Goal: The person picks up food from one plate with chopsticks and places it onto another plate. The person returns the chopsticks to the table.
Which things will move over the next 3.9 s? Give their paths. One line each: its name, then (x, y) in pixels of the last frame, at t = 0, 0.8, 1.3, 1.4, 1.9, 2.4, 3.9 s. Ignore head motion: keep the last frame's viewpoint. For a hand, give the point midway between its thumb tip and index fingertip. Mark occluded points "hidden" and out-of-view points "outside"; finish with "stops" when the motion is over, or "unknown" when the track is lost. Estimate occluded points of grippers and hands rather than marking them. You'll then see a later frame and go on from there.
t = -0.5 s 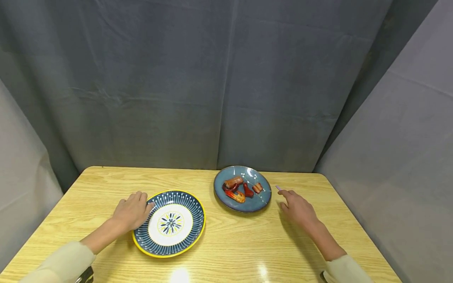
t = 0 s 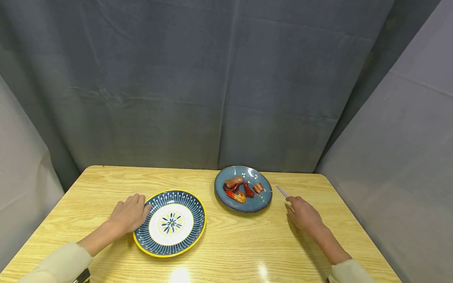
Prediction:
pair of lavender chopsticks: (286, 196) (286, 196) (286, 196) (286, 196) (293, 205) (296, 206) (298, 193)
right hand: (292, 203) (304, 208) (305, 210) (305, 210) (305, 215) (305, 215) (306, 201)

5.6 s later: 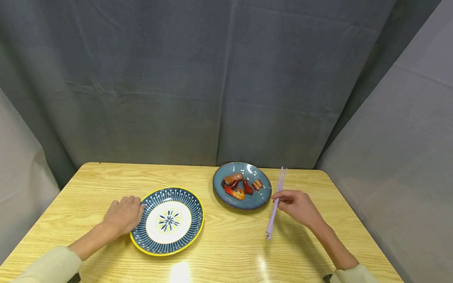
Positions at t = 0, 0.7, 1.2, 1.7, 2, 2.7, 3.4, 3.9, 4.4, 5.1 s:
pair of lavender chopsticks: (276, 204) (279, 197) (282, 194) (283, 190) (285, 189) (278, 187) (276, 185) (272, 185) (271, 187) (279, 189)
right hand: (281, 200) (277, 195) (278, 190) (281, 183) (284, 182) (280, 180) (277, 178) (274, 178) (273, 179) (283, 179)

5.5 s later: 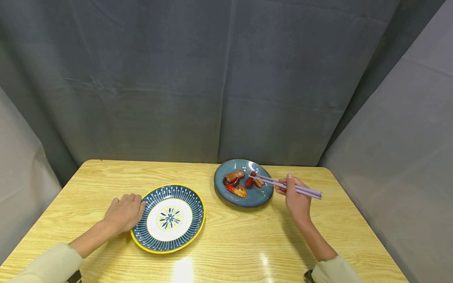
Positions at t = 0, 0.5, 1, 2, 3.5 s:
pair of lavender chopsticks: (284, 186) (278, 186) (269, 187) (250, 199) (230, 204)
red drumstick-shaped meat piece: (251, 181) (242, 179) (230, 180) (207, 196) (193, 209)
right hand: (289, 176) (283, 175) (273, 177) (253, 189) (232, 196)

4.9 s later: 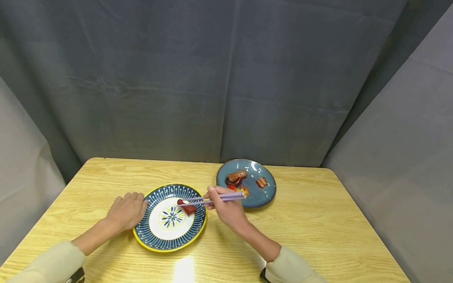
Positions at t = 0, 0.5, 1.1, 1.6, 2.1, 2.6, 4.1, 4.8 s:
pair of lavender chopsticks: (212, 200) (209, 200) (209, 198) (214, 195) (228, 189) (243, 187) (268, 189) (266, 186)
right hand: (213, 192) (212, 192) (212, 190) (216, 187) (229, 182) (245, 180) (270, 180) (270, 177)

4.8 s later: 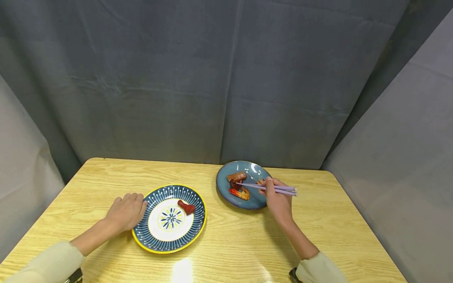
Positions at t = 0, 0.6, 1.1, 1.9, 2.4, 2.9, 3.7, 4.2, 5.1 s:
pair of lavender chopsticks: (266, 188) (265, 187) (269, 186) (261, 186) (252, 189) (247, 194) (235, 203) (231, 206) (226, 208)
dark red curled octopus tentacle: (236, 186) (235, 186) (237, 184) (226, 183) (214, 189) (207, 196) (196, 213) (193, 218) (189, 221)
right hand: (270, 179) (269, 178) (272, 177) (265, 177) (256, 180) (249, 184) (237, 195) (232, 198) (226, 200)

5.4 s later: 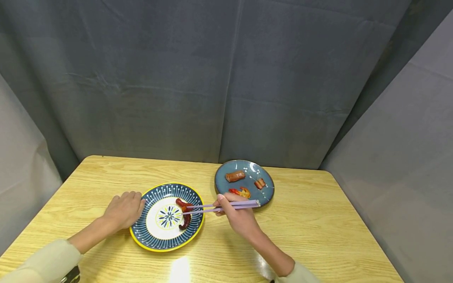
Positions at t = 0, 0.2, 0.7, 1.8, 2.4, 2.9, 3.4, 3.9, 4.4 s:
pair of lavender chopsticks: (222, 208) (219, 207) (213, 207) (211, 208) (213, 208) (219, 205) (237, 199) (251, 197) (262, 197)
right hand: (222, 199) (220, 199) (215, 199) (214, 200) (216, 200) (222, 196) (238, 191) (253, 188) (263, 188)

